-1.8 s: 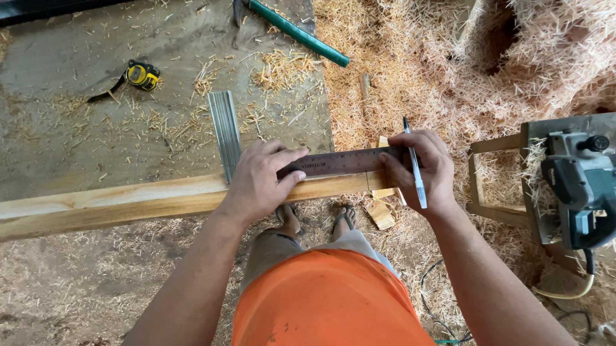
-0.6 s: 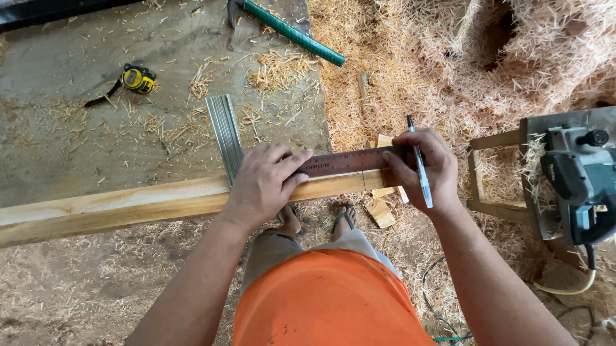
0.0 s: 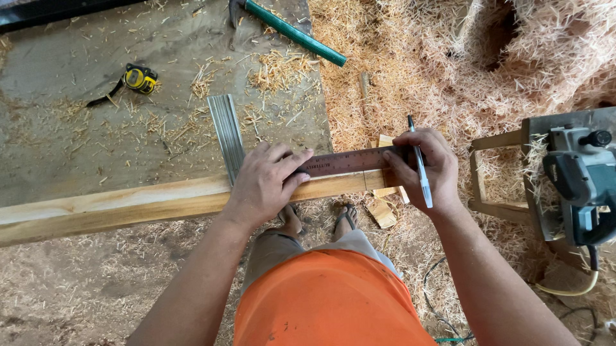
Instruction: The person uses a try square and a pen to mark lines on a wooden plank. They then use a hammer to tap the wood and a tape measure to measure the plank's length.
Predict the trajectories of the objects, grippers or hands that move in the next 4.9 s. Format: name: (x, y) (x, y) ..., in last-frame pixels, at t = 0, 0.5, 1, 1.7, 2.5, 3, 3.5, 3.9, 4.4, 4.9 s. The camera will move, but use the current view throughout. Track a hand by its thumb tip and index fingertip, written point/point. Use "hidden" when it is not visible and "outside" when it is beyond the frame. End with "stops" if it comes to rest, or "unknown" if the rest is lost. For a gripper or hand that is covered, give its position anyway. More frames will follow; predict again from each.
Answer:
metal try square: (313, 165) (313, 165) (312, 165) (312, 166) (313, 167) (312, 167) (305, 148) (309, 151) (327, 150) (330, 148)
ballpoint pen: (420, 163) (420, 164) (420, 163) (421, 164) (421, 165) (421, 164) (468, 187) (355, 219) (363, 206) (363, 189)
left hand: (307, 178)/(309, 152) (307, 178)/(310, 151) (308, 178)/(311, 152) (308, 179)/(311, 151) (307, 180)/(310, 154) (308, 178)/(310, 154) (304, 161)/(295, 146) (318, 142)/(305, 139) (325, 226)/(332, 163) (324, 223)/(337, 169)
right hand: (388, 154)/(400, 143) (388, 154)/(400, 144) (388, 155)/(400, 144) (389, 155)/(399, 144) (389, 155)/(400, 146) (389, 155)/(400, 145) (454, 160)/(438, 147) (338, 228)/(341, 242) (345, 213)/(343, 228) (350, 205)/(345, 208)

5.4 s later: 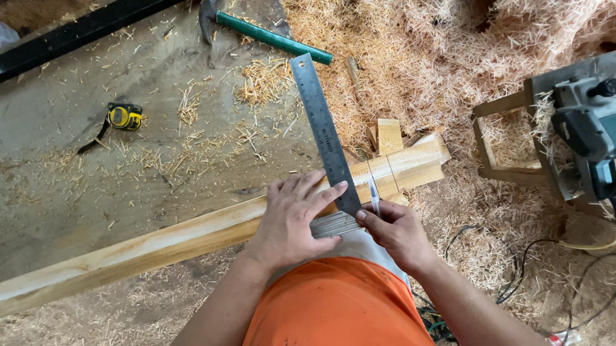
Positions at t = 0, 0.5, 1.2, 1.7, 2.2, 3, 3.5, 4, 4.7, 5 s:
metal try square: (333, 160) (333, 160) (334, 160) (333, 159) (314, 151) (322, 201) (313, 201) (315, 196) (309, 195) (308, 194)
ballpoint pen: (374, 196) (375, 196) (376, 194) (376, 193) (378, 251) (418, 178) (433, 171) (433, 166) (426, 165) (425, 165)
left hand: (338, 242)/(343, 184) (338, 244)/(343, 186) (337, 245)/(342, 187) (344, 244)/(341, 187) (317, 197)/(320, 170) (323, 216)/(320, 184) (283, 205)/(223, 190) (279, 210)/(223, 170) (270, 210)/(225, 165) (268, 210)/(224, 166)
right hand: (361, 215)/(357, 220) (360, 215)/(358, 221) (361, 215)/(360, 223) (360, 216)/(358, 223) (357, 255)/(345, 254) (385, 186)/(395, 162) (408, 175)/(414, 160) (402, 173)/(408, 156) (395, 171)/(403, 154) (394, 170)/(402, 152)

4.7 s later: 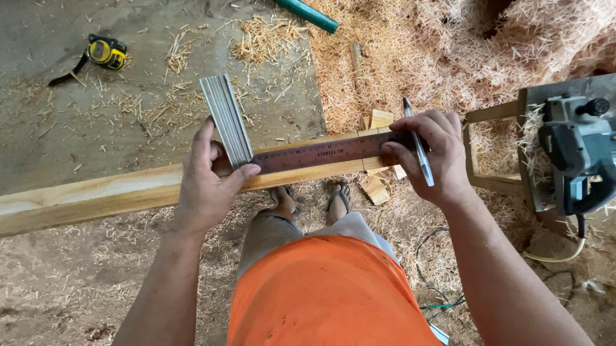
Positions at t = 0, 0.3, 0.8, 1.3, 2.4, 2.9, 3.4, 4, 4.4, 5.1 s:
ballpoint pen: (418, 142) (417, 142) (416, 144) (420, 141) (410, 198) (405, 198) stops
left hand: (257, 167)/(217, 113) (254, 167)/(216, 114) (255, 167)/(216, 114) (256, 168)/(217, 116) (260, 171)/(221, 126) stops
right hand: (386, 145)/(397, 129) (386, 144)/(397, 127) (386, 146)/(397, 128) (384, 143)/(405, 118) (373, 179)/(383, 176) (371, 179)/(379, 177) stops

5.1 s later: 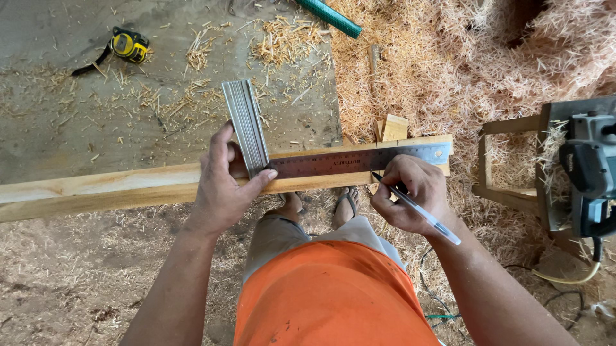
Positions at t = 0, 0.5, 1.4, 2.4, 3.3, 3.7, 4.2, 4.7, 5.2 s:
ballpoint pen: (416, 208) (416, 208) (409, 213) (408, 213) (408, 213) (408, 212) (407, 212) (424, 207) (472, 193)
right hand: (384, 186)/(393, 185) (384, 185)/(393, 184) (374, 191)/(384, 187) (376, 190)/(384, 188) (375, 189)/(384, 189) (375, 191)/(385, 189) (375, 189)/(385, 189) (382, 186)/(391, 185) (447, 157)/(462, 148)

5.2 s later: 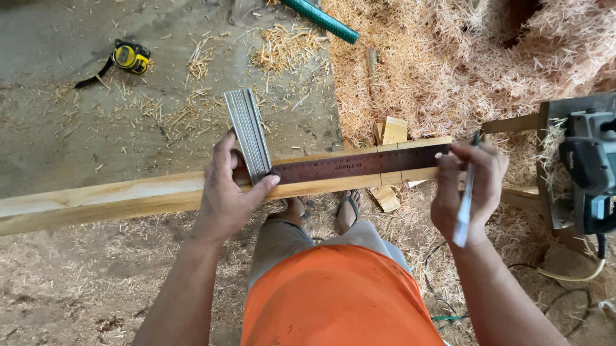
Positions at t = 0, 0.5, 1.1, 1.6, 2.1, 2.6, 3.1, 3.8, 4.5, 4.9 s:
ballpoint pen: (468, 190) (457, 182) (454, 180) stops
right hand: (443, 156)/(456, 147) (425, 159)/(454, 140) (422, 157)/(450, 144) stops

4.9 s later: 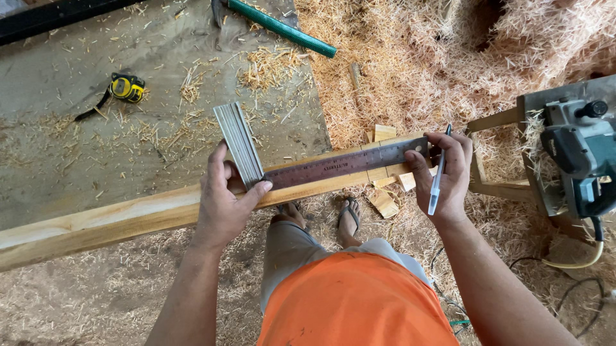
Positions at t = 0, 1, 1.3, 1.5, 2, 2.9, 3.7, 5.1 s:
metal try square: (306, 173) (303, 180) (298, 182) (303, 179) (309, 173) (312, 172) (312, 172) (299, 151)
ballpoint pen: (440, 170) (460, 162) (454, 165) (452, 166) (457, 166) (457, 166) (457, 168) (500, 195)
left hand: (268, 182)/(230, 137) (241, 174)/(240, 171) (234, 173)/(236, 171) (246, 168)/(247, 168) (260, 165)/(257, 159) (264, 161)/(256, 157) (266, 162)/(259, 162) (237, 174)/(236, 169)
right hand: (407, 153)/(430, 137) (425, 140)/(445, 123) (418, 141)/(437, 125) (418, 145)/(438, 129) (424, 146)/(442, 133) (423, 147)/(440, 135) (422, 146)/(440, 134) (477, 152)/(465, 136)

